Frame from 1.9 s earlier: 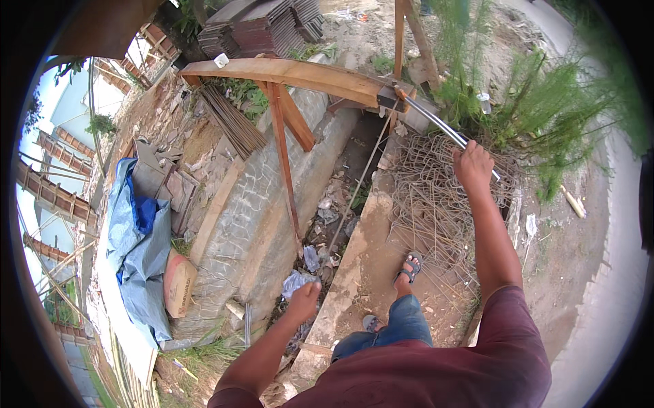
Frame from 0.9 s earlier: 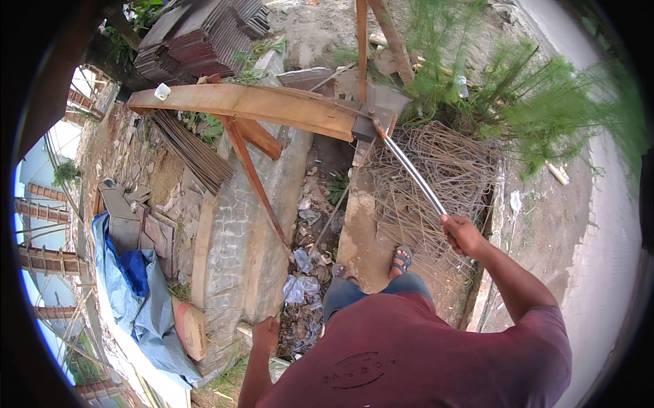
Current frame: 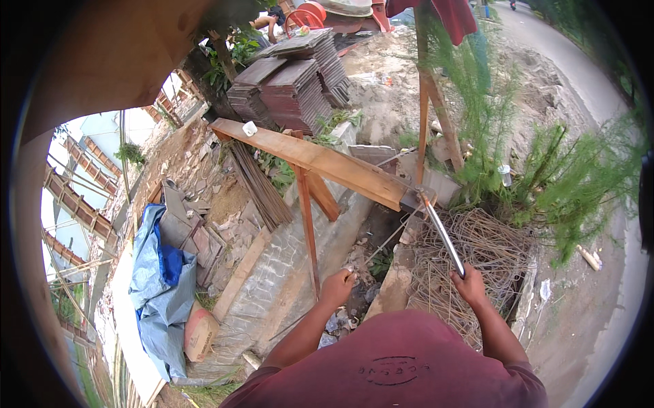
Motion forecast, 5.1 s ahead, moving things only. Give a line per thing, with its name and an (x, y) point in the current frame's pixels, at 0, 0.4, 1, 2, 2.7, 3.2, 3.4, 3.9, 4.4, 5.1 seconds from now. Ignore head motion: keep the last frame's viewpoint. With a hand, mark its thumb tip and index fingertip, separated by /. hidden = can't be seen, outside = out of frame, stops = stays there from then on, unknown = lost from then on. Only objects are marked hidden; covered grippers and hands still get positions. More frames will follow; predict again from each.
silver rebar bending wrench: (443, 235) (470, 147) (456, 160) (458, 209) (460, 204) (471, 205) (497, 224) (484, 205) (478, 196) (481, 207)
bent steel rebar rod: (417, 209) (386, 143) (390, 176) (407, 194) stops
left hand: (355, 277)/(350, 279) (312, 275)/(311, 286) (342, 291)/(346, 297) (323, 255)/(319, 263) (340, 237)/(339, 247) (366, 216)/(361, 227) (365, 215)/(361, 225) stops
right hand: (453, 273)/(461, 275) (476, 196)/(484, 199) (464, 201)/(470, 202) (456, 232)/(466, 238) (456, 228)/(465, 234) (477, 232)/(487, 235) (514, 221)/(520, 221) (498, 189)/(496, 187) (491, 180)/(487, 178) (503, 190)/(501, 186)

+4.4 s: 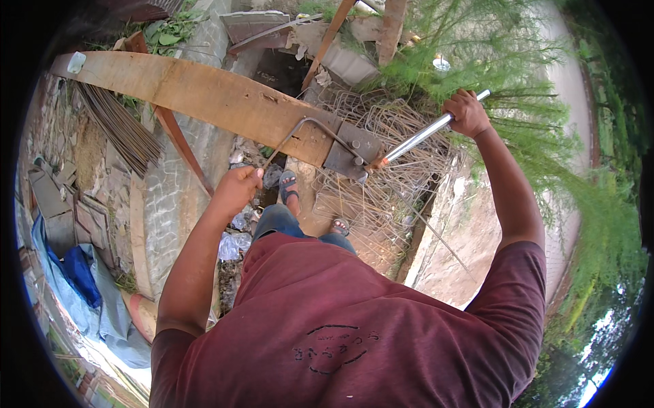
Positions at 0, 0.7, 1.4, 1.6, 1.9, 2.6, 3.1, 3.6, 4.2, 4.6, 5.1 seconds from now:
silver rebar bending wrench: (429, 131) (425, 135) (427, 137) (429, 152) (427, 189) (408, 205) (393, 194) (392, 208) (404, 199) (423, 185) (407, 203)
bent steel rebar rod: (325, 129) (325, 124) (319, 100) (326, 117) (354, 203) (339, 137) (334, 127) (334, 136) (321, 164) (324, 151) (327, 150)
left hand: (261, 170)/(258, 189) (259, 165)/(256, 181) (191, 266)/(173, 258) (195, 274)/(173, 265) (299, 306)/(292, 295) (256, 293)/(251, 293) (244, 290)/(240, 292) (234, 284)/(232, 283) (173, 298)/(176, 278) (175, 295)/(183, 279) (172, 290)/(181, 274)
right hand: (453, 115)/(449, 112) (460, 126)/(459, 121) (466, 151)/(465, 147) (464, 173)/(464, 166) (449, 219)/(452, 211) (426, 236)/(434, 232) (416, 232)/(419, 241) (409, 251)/(407, 261) (419, 247)/(419, 257) (443, 229)/(447, 240) (416, 251)/(425, 256)

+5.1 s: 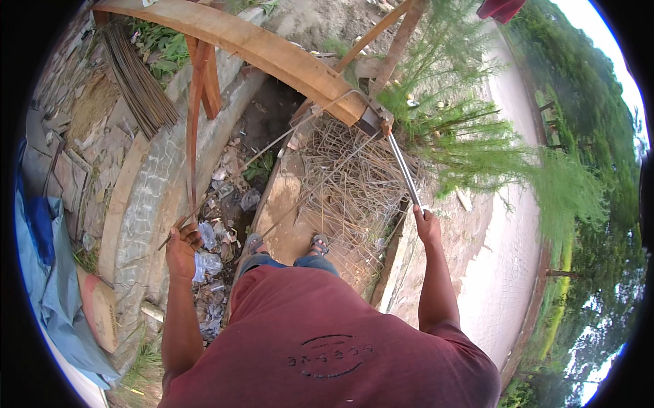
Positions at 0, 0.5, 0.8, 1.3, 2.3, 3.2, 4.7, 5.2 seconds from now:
silver rebar bending wrench: (405, 171) (408, 168) (424, 153) (398, 186) (529, 233) (457, 132) (438, 109) (405, 129)
bent steel rebar rod: (369, 105) (367, 104) (361, 115) (437, 141) (479, 149) outside outside (254, 39)
left hand: (171, 227)/(184, 217) (175, 224)/(189, 216) (161, 225)/(173, 207) outside (491, 168)/(488, 159) unknown
right hand: (416, 207)/(421, 220) (420, 204)/(426, 216) (418, 197)/(415, 210) (391, 222)/(386, 233) (503, 250)/(503, 250) (437, 151)/(430, 152) (423, 129)/(423, 131) (407, 159)/(411, 161)

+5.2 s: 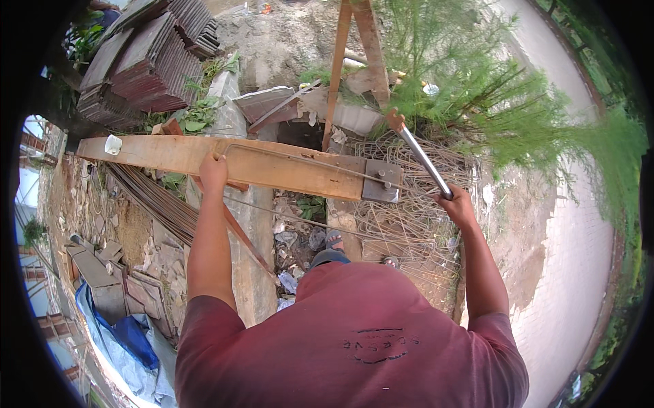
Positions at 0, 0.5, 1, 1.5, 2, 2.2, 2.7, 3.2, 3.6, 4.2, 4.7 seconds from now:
silver rebar bending wrench: (424, 160) (424, 158) (443, 156) (454, 170) (436, 149) (433, 149) (439, 152) (452, 170) (448, 203) (451, 200) (439, 219)
bent steel rebar rod: (213, 163) (215, 161) (214, 157) (202, 166) (198, 165) (199, 168) (200, 169) (193, 157) (195, 153) stops
left hand: (225, 156)/(220, 160) (222, 155)/(217, 154) (214, 152)/(205, 153) (206, 152)/(192, 152) (207, 151)/(193, 152) (208, 151)/(195, 153) (209, 148)/(198, 152) (200, 144)/(185, 144) stops
right hand: (437, 198)/(442, 196) (433, 196)/(441, 199) (455, 187)/(466, 191) (471, 157)/(480, 154) (445, 120)/(443, 119) (442, 119)/(441, 119) (448, 126)/(455, 123) (471, 150)/(480, 155) (480, 211)/(489, 218) (482, 216)/(495, 214) (482, 235)/(485, 237)

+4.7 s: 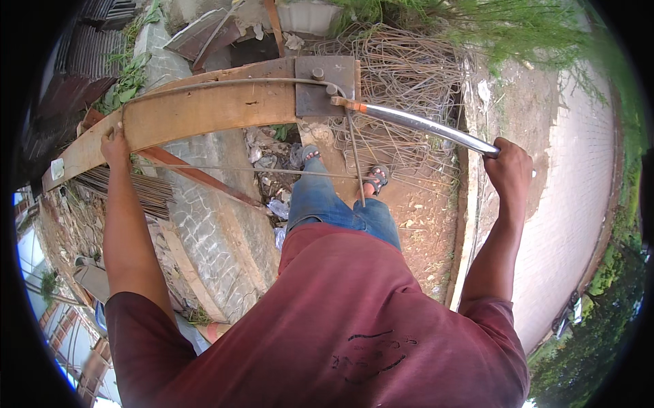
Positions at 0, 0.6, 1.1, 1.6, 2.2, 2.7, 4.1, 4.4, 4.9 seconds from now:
silver rebar bending wrench: (429, 126) (400, 157) (405, 119) (438, 140) (448, 104) (434, 110) (392, 119) (390, 106) (476, 60)
bent steel rebar rod: (123, 133) (122, 137) (132, 130) (134, 131) (134, 135) (131, 132) (133, 128) (128, 130) (74, 154)
left hand: (119, 123)/(112, 128) (122, 124)/(115, 127) (130, 119)/(120, 125) (131, 119)/(120, 125) (129, 122)/(118, 128) (128, 122)/(117, 129) (130, 121)/(120, 127) (118, 155)/(110, 141) (97, 143)/(98, 132)
right hand: (494, 151)/(498, 155) (448, 203)/(455, 210) (417, 170)/(429, 179) (476, 164)/(490, 169) (493, 100)/(504, 102) (481, 110)/(491, 114) (371, 195)/(375, 201) (376, 180)/(382, 184) (421, 146)/(426, 153)

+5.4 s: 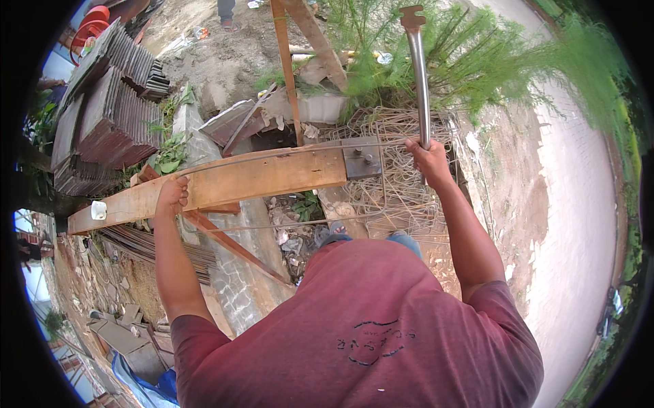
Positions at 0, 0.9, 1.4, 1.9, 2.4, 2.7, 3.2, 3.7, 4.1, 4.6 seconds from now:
silver rebar bending wrench: (422, 92) (421, 113) (433, 134) (446, 133) (416, 108) (420, 116) (414, 119) (425, 200) (430, 173) (431, 182)
bent steel rebar rod: (178, 194) (198, 189) (197, 189) (194, 191) (188, 200) (187, 201) (183, 196) (190, 188) (195, 179) (196, 185)
right hand: (407, 142)/(411, 151) (407, 153)/(410, 158) (437, 169)/(447, 180) (463, 113)/(475, 111) (414, 72)/(416, 70) (423, 83)/(422, 82) (423, 87)/(423, 85) (462, 224)/(464, 229) (464, 189)/(469, 191) (470, 199)/(474, 201)

